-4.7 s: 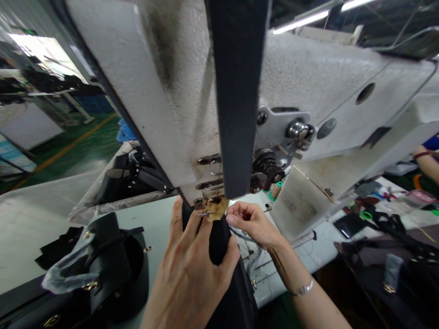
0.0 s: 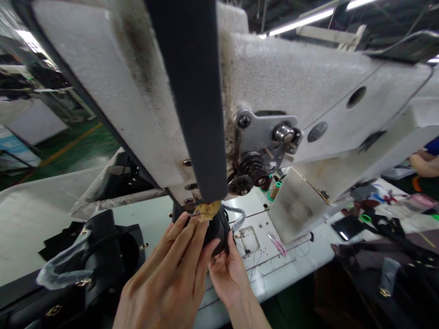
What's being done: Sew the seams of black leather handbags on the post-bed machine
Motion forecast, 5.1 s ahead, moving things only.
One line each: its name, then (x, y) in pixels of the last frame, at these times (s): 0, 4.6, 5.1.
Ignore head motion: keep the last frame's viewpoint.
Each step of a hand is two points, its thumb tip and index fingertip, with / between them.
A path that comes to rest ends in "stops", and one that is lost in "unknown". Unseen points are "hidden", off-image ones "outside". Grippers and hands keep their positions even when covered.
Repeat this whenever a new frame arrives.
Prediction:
black leather handbag: (215, 239) (174, 246) (164, 251)
right hand: (228, 229)/(220, 226) (211, 229)/(220, 207) (211, 227)/(222, 206)

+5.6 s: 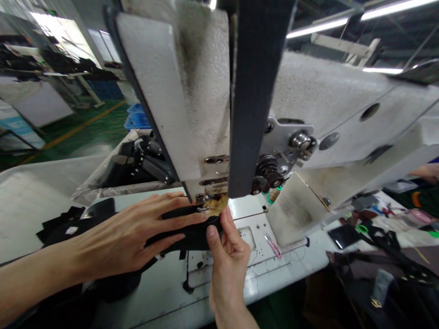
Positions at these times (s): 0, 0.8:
black leather handbag: (171, 239) (192, 254)
left hand: (177, 232)/(201, 217) (187, 253)/(207, 219)
right hand: (211, 228)/(224, 210) (222, 235)/(226, 218)

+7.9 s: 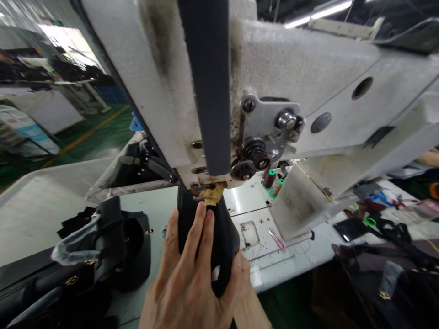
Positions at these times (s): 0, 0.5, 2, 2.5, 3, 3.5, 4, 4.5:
black leather handbag: (216, 245) (215, 235) (207, 234) (198, 236) (195, 242) (196, 245) stops
left hand: (229, 263)/(215, 214) (226, 238)/(212, 202) (215, 202)/(214, 207) (189, 221)/(202, 211) (184, 229)/(207, 222) (174, 233)/(209, 222) (174, 232)/(211, 215) (181, 231)/(209, 212)

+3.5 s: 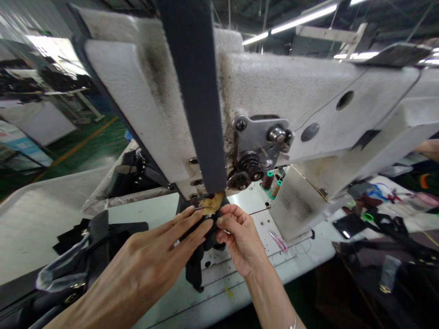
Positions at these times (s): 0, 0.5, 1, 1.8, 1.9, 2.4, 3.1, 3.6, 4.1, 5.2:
black leather handbag: (198, 254) (196, 254) (196, 256) (205, 248) (203, 253) (194, 234) (186, 227) (177, 237) (176, 241) (167, 248)
left hand: (176, 243)/(209, 230) (175, 243)/(211, 223) (182, 241)/(210, 220) (185, 247)/(215, 217) (184, 247)/(216, 218) (183, 220)/(204, 201) (193, 221)/(202, 201) (185, 229)/(199, 210) (191, 237)/(201, 213) unknown
right hand: (216, 219)/(223, 212) (218, 223)/(222, 214) (212, 229)/(221, 209) (214, 227)/(218, 205) (216, 223)/(220, 205) (200, 217)/(219, 207) (203, 218)/(215, 205) (213, 226)/(218, 216) (217, 237)/(216, 217) (214, 234)/(216, 218)

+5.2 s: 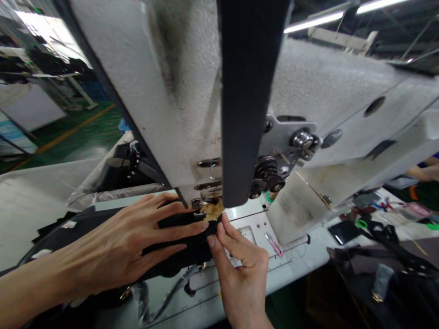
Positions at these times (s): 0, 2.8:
black leather handbag: (161, 256) (183, 268)
right hand: (213, 241)/(216, 223) (215, 229)/(220, 213)

